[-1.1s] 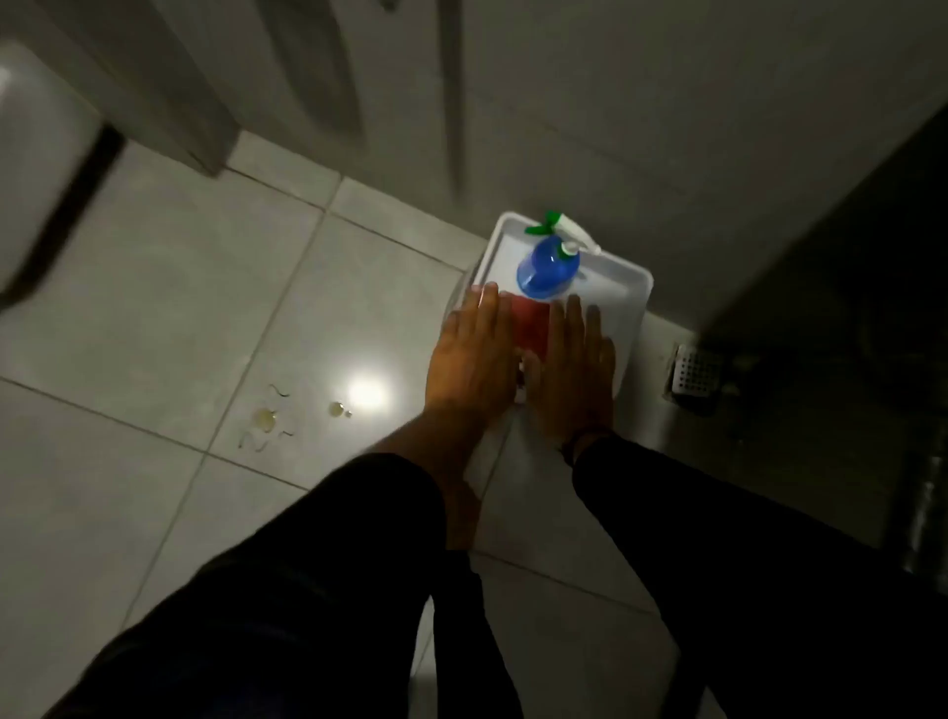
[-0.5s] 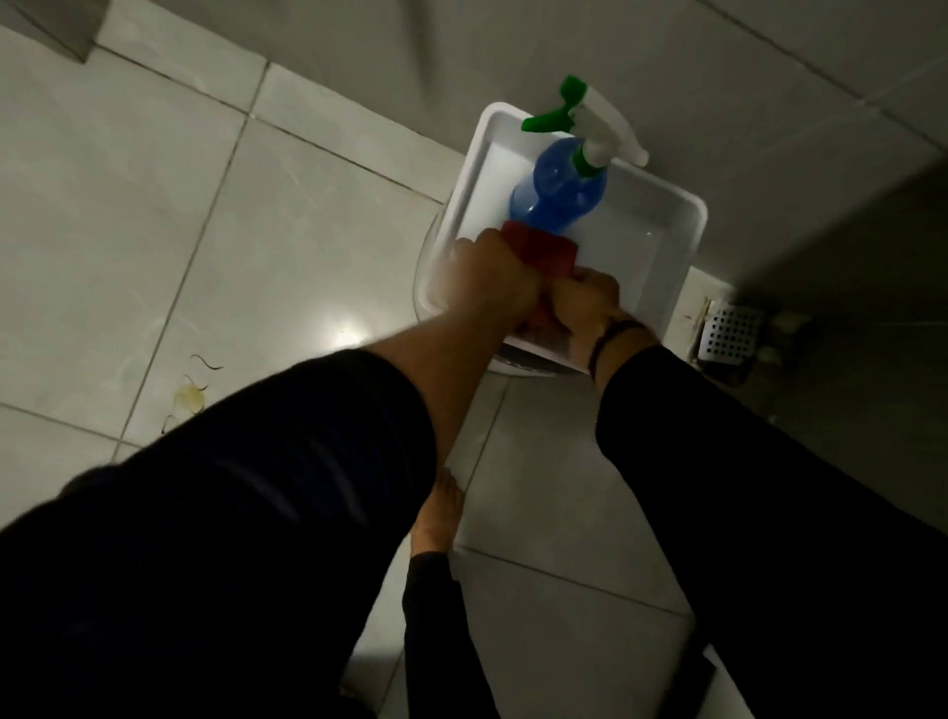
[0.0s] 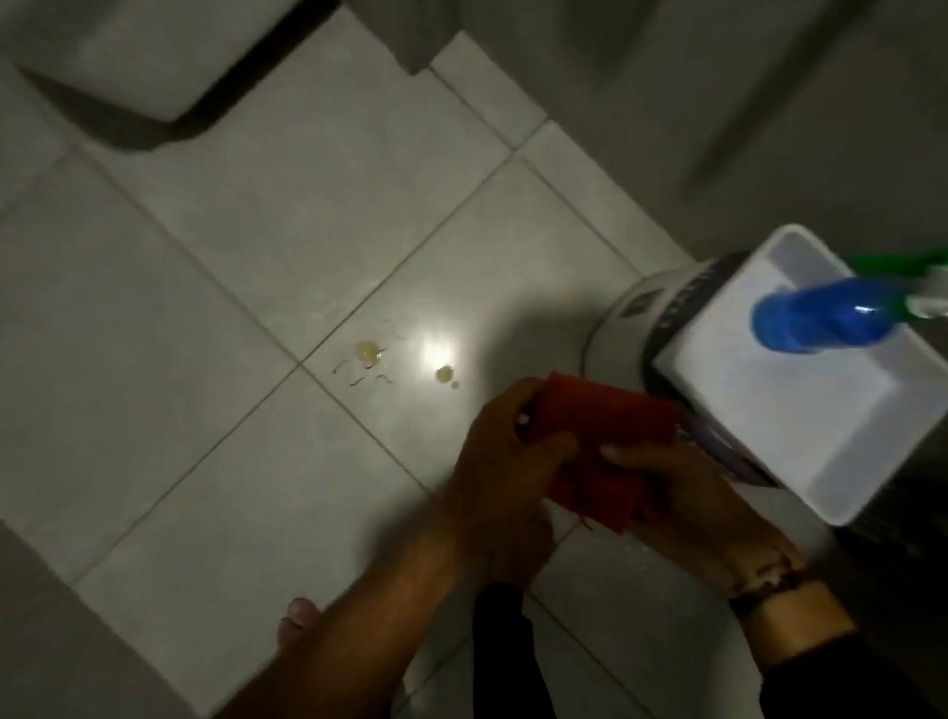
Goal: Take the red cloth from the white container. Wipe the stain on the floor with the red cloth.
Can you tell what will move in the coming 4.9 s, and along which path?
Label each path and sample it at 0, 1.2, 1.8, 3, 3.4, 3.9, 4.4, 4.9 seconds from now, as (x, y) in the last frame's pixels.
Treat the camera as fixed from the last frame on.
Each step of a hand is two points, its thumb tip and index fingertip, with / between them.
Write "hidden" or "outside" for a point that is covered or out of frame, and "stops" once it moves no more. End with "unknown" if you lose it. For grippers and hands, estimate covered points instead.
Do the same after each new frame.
red cloth: (600, 445) (380, 322) (429, 401) (407, 300) (406, 370) (432, 383) (401, 416) (377, 416)
left hand: (554, 435)/(545, 389) (309, 406)/(284, 380) stops
right hand: (573, 454)/(555, 402) (368, 350)/(378, 306) (417, 412)/(439, 372) (392, 319)/(408, 280) (410, 383)/(399, 346) (423, 403)/(430, 364) (396, 421)/(394, 384) (373, 439)/(365, 404)

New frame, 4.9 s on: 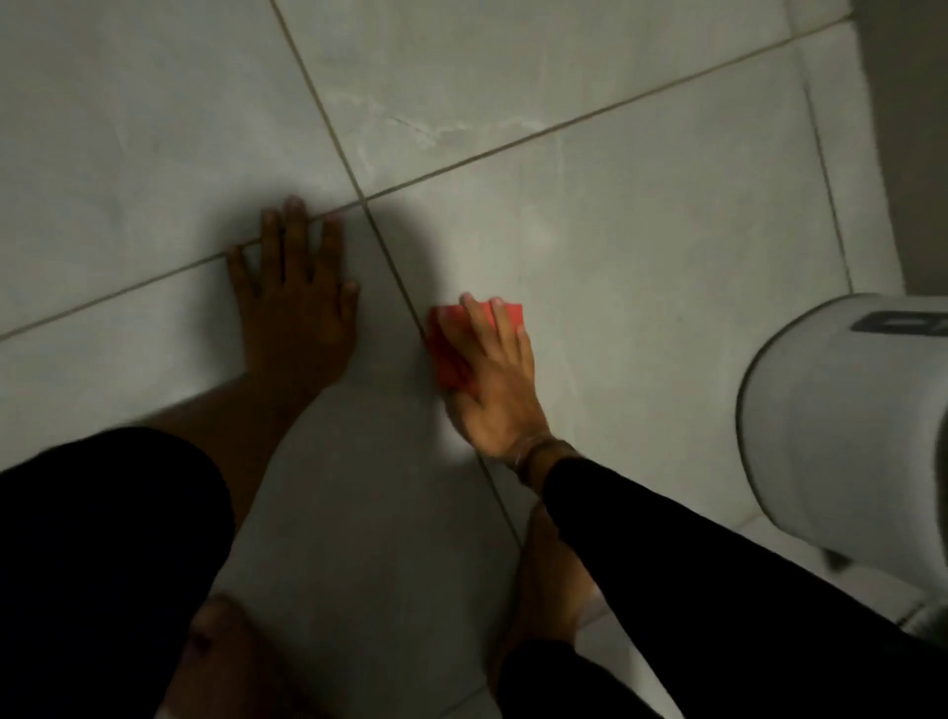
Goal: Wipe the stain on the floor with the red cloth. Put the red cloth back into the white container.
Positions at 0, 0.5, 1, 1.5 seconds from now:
red cloth: (471, 341) outside outside outside
left hand: (345, 288)/(322, 224) outside outside outside
right hand: (449, 377)/(448, 314) outside outside outside

